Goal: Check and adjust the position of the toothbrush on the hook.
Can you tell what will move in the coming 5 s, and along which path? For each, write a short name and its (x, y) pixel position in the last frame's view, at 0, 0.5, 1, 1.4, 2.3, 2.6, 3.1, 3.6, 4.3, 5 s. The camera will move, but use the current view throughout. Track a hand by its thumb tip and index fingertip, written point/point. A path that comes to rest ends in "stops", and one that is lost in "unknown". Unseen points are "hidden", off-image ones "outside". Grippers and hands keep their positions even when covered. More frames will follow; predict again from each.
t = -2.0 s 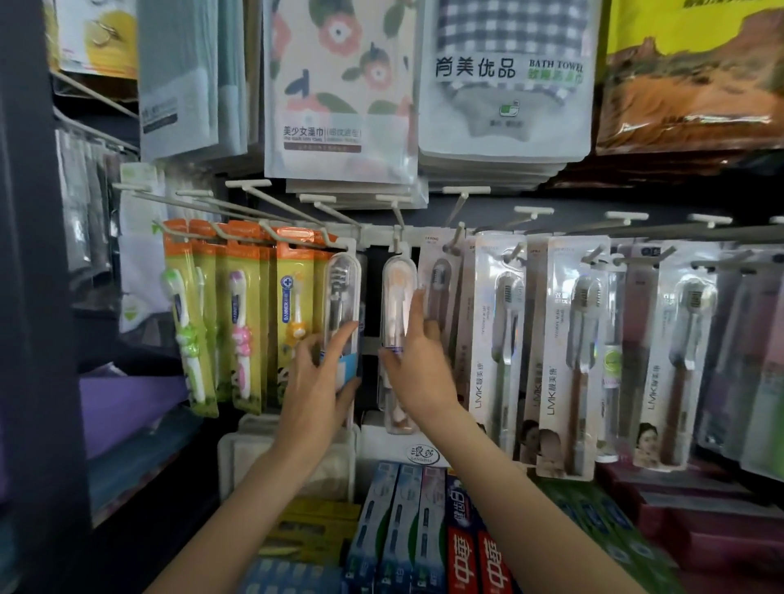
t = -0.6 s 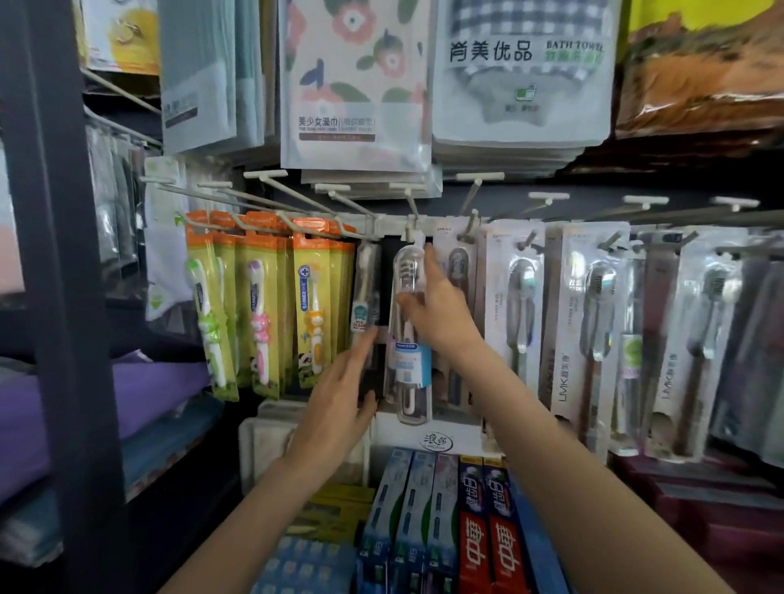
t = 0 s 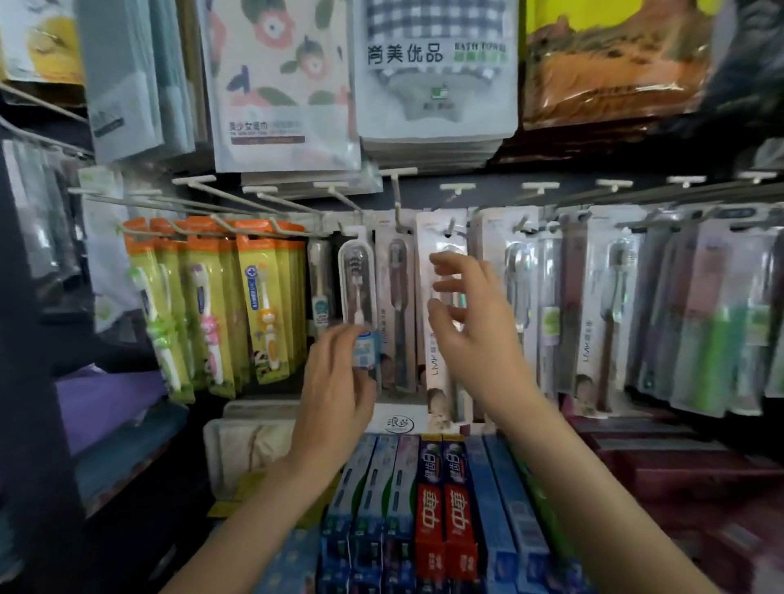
clear case with purple toothbrush: hidden hidden hidden (540, 338) (547, 339) (540, 335) (528, 333) (521, 333) (532, 325) (529, 328)
clear toothbrush case with green label: (550, 321) (550, 321) (550, 308) (520, 308) (521, 312) (518, 310) (505, 309) (502, 308) stops
white LMK pack with gray-green toothbrush: (441, 312) (441, 312) (441, 312) (441, 312) (433, 303) (430, 303) (414, 306) stops
white LMK pack with brown toothbrush: (512, 300) (501, 296) (496, 293) (479, 295) (483, 292) (480, 290) (469, 285) (468, 283) stops
white LMK pack with brown toothbrush: (609, 312) (607, 292) (608, 310) (604, 310) (631, 313) (636, 310) (643, 305) stops
left hand: (359, 368)/(368, 322) (530, 333)/(547, 291) (533, 342)/(540, 306) (514, 351)/(518, 317) (525, 342)/(527, 319) (519, 339)/(524, 318) (503, 332)/(506, 316) (499, 331)/(505, 314) (491, 330)/(498, 312) (493, 332)/(502, 311)
right hand: (430, 297)/(426, 253) (570, 299)/(580, 268) (556, 328)/(553, 288) (524, 324)/(538, 301) (537, 343)/(559, 295) (530, 342)/(550, 300) (515, 338)/(541, 298) (516, 337)/(533, 303) (524, 339)/(546, 300) (517, 339)/(540, 298)

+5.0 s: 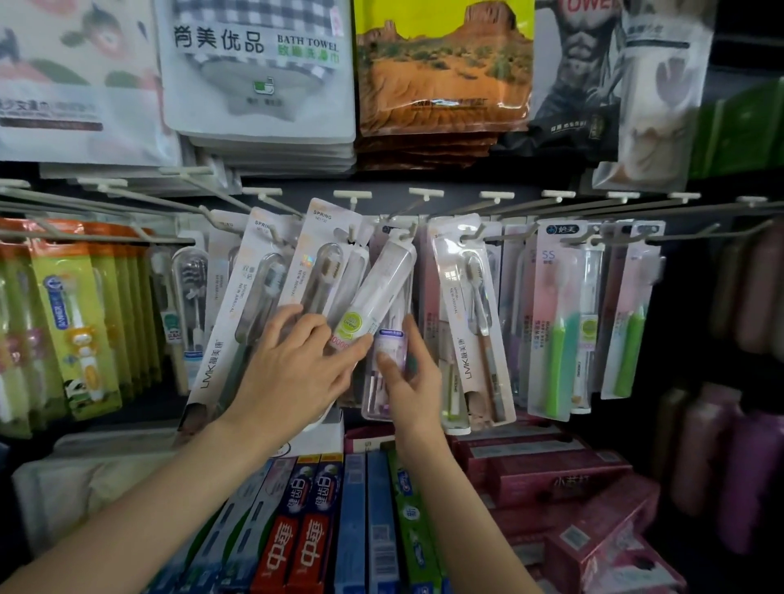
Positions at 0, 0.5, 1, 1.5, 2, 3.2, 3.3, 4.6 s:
clear case with purple toothbrush: (391, 343) (409, 331) (384, 340) (384, 339) (402, 338) (397, 345) (399, 350) (413, 418)
clear toothbrush case with green label: (354, 321) (356, 321) (354, 318) (350, 316) (357, 320) (376, 324) (371, 328) (369, 335)
left hand: (342, 349)/(356, 326) (343, 354)/(356, 333) (340, 358)/(357, 333) (341, 356)/(357, 332) (349, 359)/(364, 333) (375, 368)/(372, 321) (379, 375)/(353, 307) (364, 363)/(331, 340)
right hand: (376, 354)/(402, 311) (404, 354)/(420, 304) (373, 357)/(392, 317) (371, 353)/(396, 311) (394, 356)/(409, 313) (370, 366)/(401, 329) (373, 378)/(392, 345) (399, 469)/(395, 426)

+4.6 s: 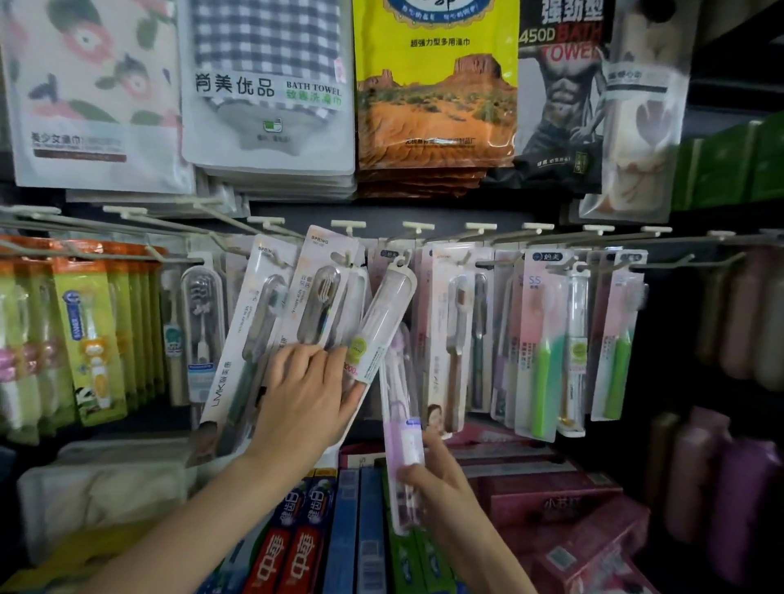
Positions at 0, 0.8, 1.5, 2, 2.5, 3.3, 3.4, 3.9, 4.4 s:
clear case with purple toothbrush: (402, 431) (236, 413) (179, 347) (157, 355) stops
white LMK pack with gray-green toothbrush: (246, 349) (266, 349) (284, 349) (284, 349) (275, 355) (250, 336) (241, 334) (207, 328) (244, 356)
white LMK pack with brown toothbrush: (314, 318) (357, 346) (357, 346) (357, 346) (345, 349) (357, 343) (337, 349) (301, 343) (301, 343)
left hand: (358, 378)/(328, 355) (167, 403)/(180, 366) (80, 446)/(96, 403) (105, 433)/(121, 392) (281, 397)/(258, 358) (249, 384)/(239, 364) (243, 384)/(233, 363) (162, 375)/(169, 361) (231, 444)/(246, 420)
right hand: (387, 481)/(387, 439) (257, 493)/(293, 380) (196, 409)/(229, 321) (190, 433)/(200, 386) (353, 401)/(363, 365) (384, 392)/(412, 345) (356, 393)/(376, 349) (265, 412)/(305, 363) (299, 408)/(315, 371)

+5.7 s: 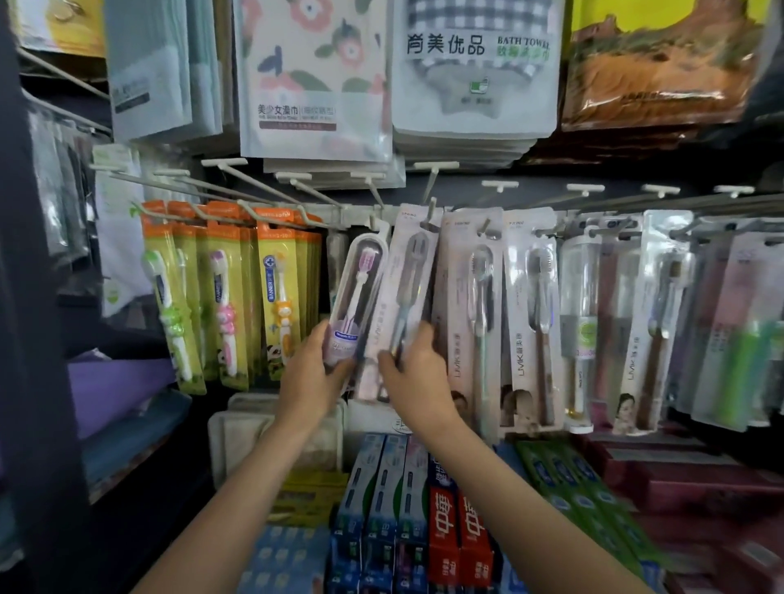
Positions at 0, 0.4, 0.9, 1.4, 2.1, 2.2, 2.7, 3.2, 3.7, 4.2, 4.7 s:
clear case with purple toothbrush: (352, 312) (349, 309) (360, 316) (354, 314) (382, 316) stops
white LMK pack with gray-green toothbrush: (474, 325) (474, 325) (500, 293) (502, 300) (486, 302) (493, 299) (472, 317) stops
white LMK pack with blue toothbrush: (399, 303) (399, 303) (455, 321) (448, 309) (445, 316) (454, 318) (469, 309) (549, 269) (645, 307) (590, 312) (590, 312)
pink pack with green toothbrush: hidden hidden hidden hidden hidden (437, 370) (386, 332) (404, 331) (557, 354) (648, 335) (697, 338)
left hand: (360, 354)/(341, 318) (353, 356)/(334, 314) (369, 359)/(345, 319) (354, 354)/(329, 318) (425, 334)/(425, 318) (430, 336)/(419, 315) (379, 368)/(376, 341) (394, 394)/(397, 373) (533, 396)/(535, 385) (629, 378)/(623, 367) (628, 348)/(631, 335)
right hand: (389, 350)/(406, 324) (376, 355)/(393, 344) (473, 358)/(479, 331) (473, 359)/(478, 340) (447, 370)/(443, 351) (460, 367)/(456, 354) (505, 350)/(495, 294) (574, 349)/(571, 321) (669, 338)/(676, 325) (673, 310)/(672, 294) (681, 303)/(689, 286)

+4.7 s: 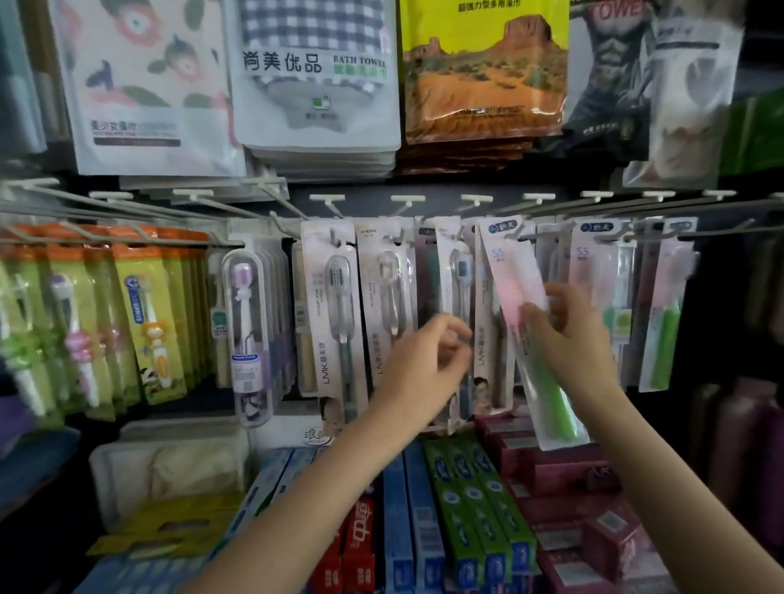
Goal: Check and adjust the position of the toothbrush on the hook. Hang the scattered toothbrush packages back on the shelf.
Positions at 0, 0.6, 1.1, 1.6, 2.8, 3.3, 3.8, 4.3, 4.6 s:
clear case with purple toothbrush: (246, 337) (249, 325) (233, 314) (236, 316) (253, 335) stops
white LMK pack with gray-green toothbrush: (336, 325) (336, 325) (336, 325) (336, 325) (336, 325) (336, 325) (336, 325) (339, 311) (366, 324)
pink pack with green toothbrush: (534, 333) (487, 324) stops
slim case with beige toothbrush: (301, 318) (297, 313) (308, 315) (301, 309) (207, 319) (211, 316) stops
left hand: (474, 347)/(477, 335) (277, 353)/(213, 305) (236, 352)/(212, 308) (244, 353)/(224, 316) (114, 370)/(102, 332) (77, 380)/(75, 350) (162, 355)/(160, 324) (231, 348)/(206, 315) (317, 352)/(320, 315)
right hand: (525, 302)/(536, 285) (285, 346)/(295, 305) (289, 327)/(317, 312) (279, 322)/(295, 305) (202, 312)/(196, 338) (199, 317)/(209, 330) (268, 346)/(274, 318) (285, 395)/(265, 350) (420, 380)/(410, 363)

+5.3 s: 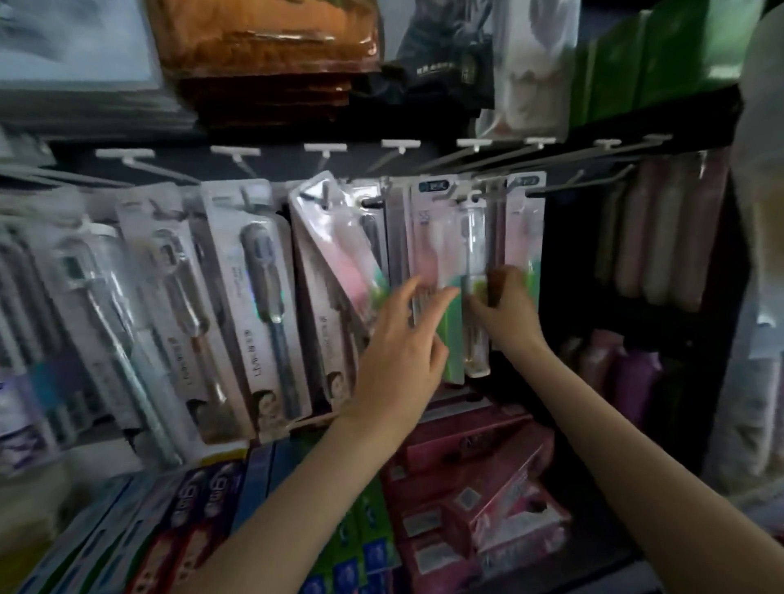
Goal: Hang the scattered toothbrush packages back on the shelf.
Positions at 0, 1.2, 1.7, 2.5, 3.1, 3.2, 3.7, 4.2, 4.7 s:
pink pack with green toothbrush: (347, 263) (326, 297) stops
clear toothbrush case with green label: (475, 289) (13, 418) outside (65, 332) (34, 350) (34, 350) hidden hidden hidden
bunch of pink packs with green toothbrushes: (437, 276) (437, 276) (437, 276) (437, 276) (442, 286) (447, 285) (420, 280) (394, 271) (399, 296)
clear toothbrush case with lilac label: hidden hidden hidden hidden hidden hidden hidden (427, 310) (470, 307)
left hand: (430, 332)/(450, 285) (65, 345)/outside outside (54, 299)/(53, 267) (234, 301)/(235, 251) (295, 298)/(289, 251) (436, 273)/(392, 220) (422, 282)/(378, 230) (431, 282)/(404, 252)
right hand: (462, 290)/(484, 274) (30, 433)/(44, 303) (37, 363)/(49, 311) (159, 330)/(153, 301) (413, 292)/(428, 263) (426, 277)/(464, 249) (411, 332)/(420, 278) (437, 282)/(458, 258) (456, 289)/(458, 288)

